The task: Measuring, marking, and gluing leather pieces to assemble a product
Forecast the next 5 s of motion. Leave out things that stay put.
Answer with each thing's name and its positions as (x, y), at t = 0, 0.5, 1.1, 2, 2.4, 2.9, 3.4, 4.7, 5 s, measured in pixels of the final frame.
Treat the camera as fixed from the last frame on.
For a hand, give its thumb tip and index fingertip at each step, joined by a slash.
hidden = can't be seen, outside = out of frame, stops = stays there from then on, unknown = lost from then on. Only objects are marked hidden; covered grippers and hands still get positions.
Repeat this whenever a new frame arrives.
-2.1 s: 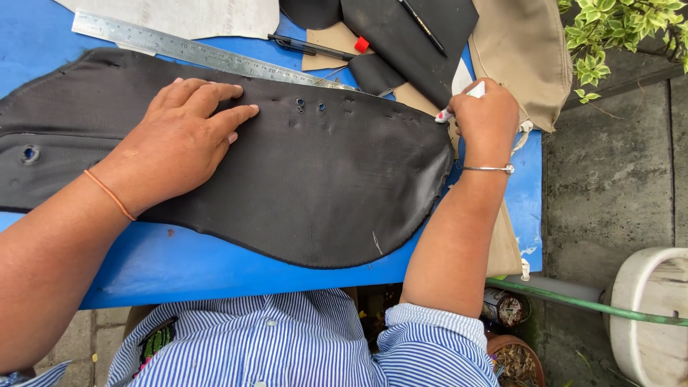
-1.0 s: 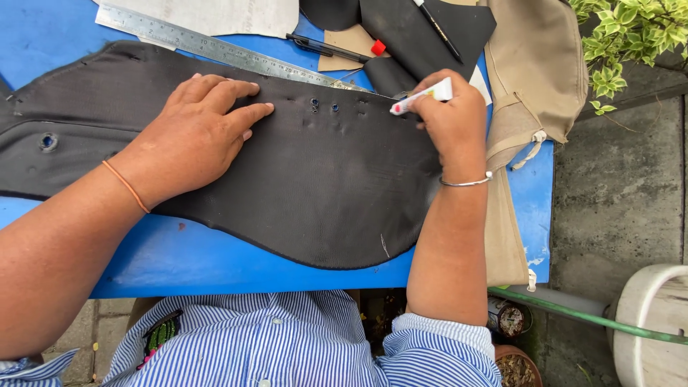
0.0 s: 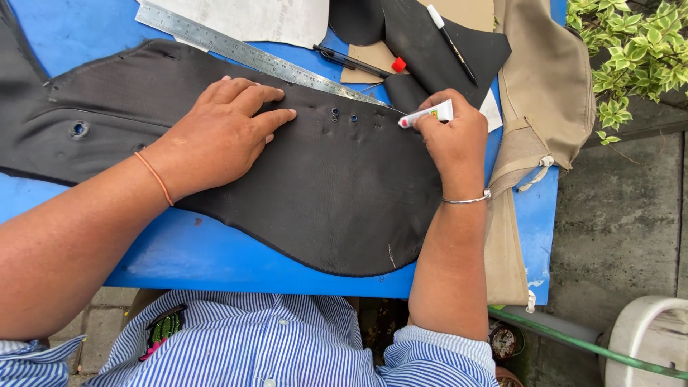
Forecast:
white glue tube: (428, 114) (407, 110) (384, 105) (388, 108) (394, 111) (334, 99) (144, 31) (323, 38) (338, 41)
left hand: (270, 134)/(291, 113) (271, 135)/(291, 113) (271, 136)/(291, 113) (271, 136)/(291, 113) (274, 137)/(291, 113) (277, 160)/(290, 136) (277, 156)/(297, 132) (223, 48)/(229, 24) (230, 50)/(235, 27)
right hand: (419, 123)/(422, 115) (395, 115)/(401, 108) (371, 107)/(378, 98) (377, 110)/(382, 102) (387, 113)/(393, 112) (336, 105)/(346, 92) (174, 46)/(177, 32) (354, 40)/(337, 29) (371, 61)/(339, 19)

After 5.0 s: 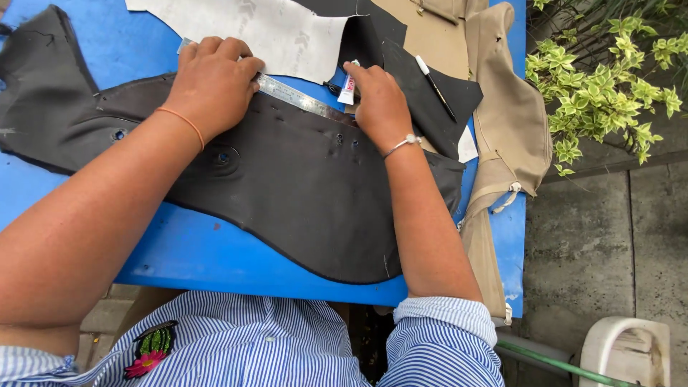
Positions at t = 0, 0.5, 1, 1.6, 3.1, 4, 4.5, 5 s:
steel ruler: (279, 90) (295, 97) (288, 86) (274, 113) (273, 138) (274, 130) (277, 134) (271, 132)
black click pen: (333, 89) (333, 89) (362, 92) (338, 150) (339, 156) (228, 62) (195, 64) (327, 110)
left hand: (255, 85)/(260, 67) (258, 85)/(254, 73) (245, 67)/(242, 64) (221, 94)/(237, 101) (270, 170)/(265, 134) (271, 185)/(270, 136) stops
right hand: (373, 101)/(347, 66) (402, 109)/(396, 106) (372, 101)/(373, 94) (358, 155)/(343, 142) (340, 160)/(341, 142) (207, 75)/(211, 66) (187, 82)/(180, 73) (311, 122)/(310, 119)

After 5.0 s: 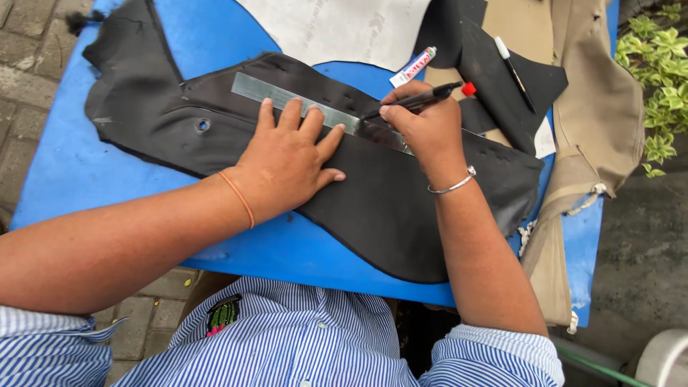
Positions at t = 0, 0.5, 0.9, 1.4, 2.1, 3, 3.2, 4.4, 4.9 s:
steel ruler: (335, 119) (347, 121) (359, 126) (371, 131) (386, 137) (400, 141) (416, 146) (359, 125) (348, 121)
black click pen: (415, 101) (465, 128) (463, 134) (463, 137) (507, 147) (543, 153) (544, 151) (523, 141) (366, 73)
left hand: (343, 177)/(342, 125) (361, 170)/(353, 123) (379, 190)/(372, 134) (391, 193)/(386, 139) (397, 195)/(392, 144) (410, 196)/(406, 147) (418, 202)/(418, 151) (365, 176)/(357, 125) (365, 184)/(354, 122)
right hand: (386, 111)/(385, 108) (434, 130)/(436, 126) (438, 136)/(437, 135) (435, 139)/(436, 138) (480, 154)/(478, 152) (525, 159)/(516, 156) (519, 154)/(521, 156) (511, 137)/(509, 129) (363, 88)/(372, 76)

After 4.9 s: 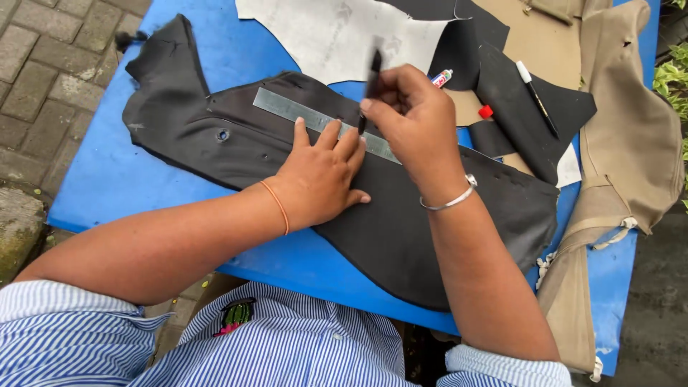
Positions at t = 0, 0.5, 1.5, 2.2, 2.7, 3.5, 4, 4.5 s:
steel ruler: (356, 137) (420, 159) (364, 135) (357, 123) (358, 122) (360, 124) (356, 127) (360, 130)
black click pen: (370, 91) (241, 120) (447, 146) (373, 92) (307, 73) (426, 120) (452, 145) (491, 160)
left hand: (370, 199)/(362, 137) (366, 200)/(360, 151) (364, 200)/(363, 130) (362, 190)/(362, 123) (363, 191)/(360, 132) (361, 192)/(360, 127) (354, 197)/(356, 137) (360, 201)/(361, 135)
right hand: (366, 105)/(375, 94) (274, 122)/(242, 103) (428, 140)/(440, 136) (371, 91)/(364, 84) (304, 78)/(298, 68) (425, 123)/(416, 121) (446, 146)/(445, 138) (489, 159)/(484, 153)

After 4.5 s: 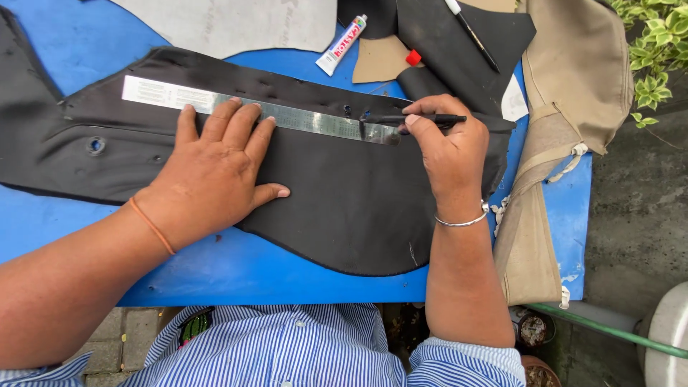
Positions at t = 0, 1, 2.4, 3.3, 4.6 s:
steel ruler: (264, 113) (290, 118) (341, 131) (339, 128) (360, 128)
black click pen: (416, 119) (441, 119) (462, 122) (493, 124) (492, 122)
left hand: (287, 193)/(268, 118) (309, 190)/(291, 124) (342, 203)/(329, 134) (318, 187)/(295, 120) (322, 194)/(317, 129)
right hand: (413, 119)/(407, 112) (440, 116)/(432, 115) (460, 124)/(452, 120) (497, 127)/(483, 132) (491, 117)/(485, 115)

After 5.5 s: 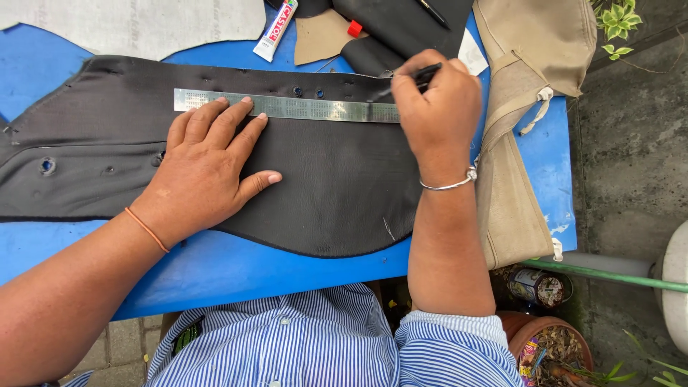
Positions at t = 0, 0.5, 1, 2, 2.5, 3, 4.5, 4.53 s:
black click pen: (409, 82) (400, 80) (408, 78) (396, 78) (358, 84) (343, 89) (356, 92) (354, 92)
left hand: (279, 178)/(261, 117) (281, 171)/(261, 113) (281, 171)/(261, 112) (283, 174)/(259, 111) (273, 173)/(247, 111) (275, 170)/(246, 113) (267, 152)/(252, 108) (267, 152)/(252, 108)
right hand: (409, 77)/(404, 81) (396, 75)/(394, 80) (407, 76)/(402, 81) (392, 74)/(391, 71) (358, 85)/(354, 74) (341, 88)/(337, 81) (342, 93)/(345, 89) (339, 93)/(342, 89)

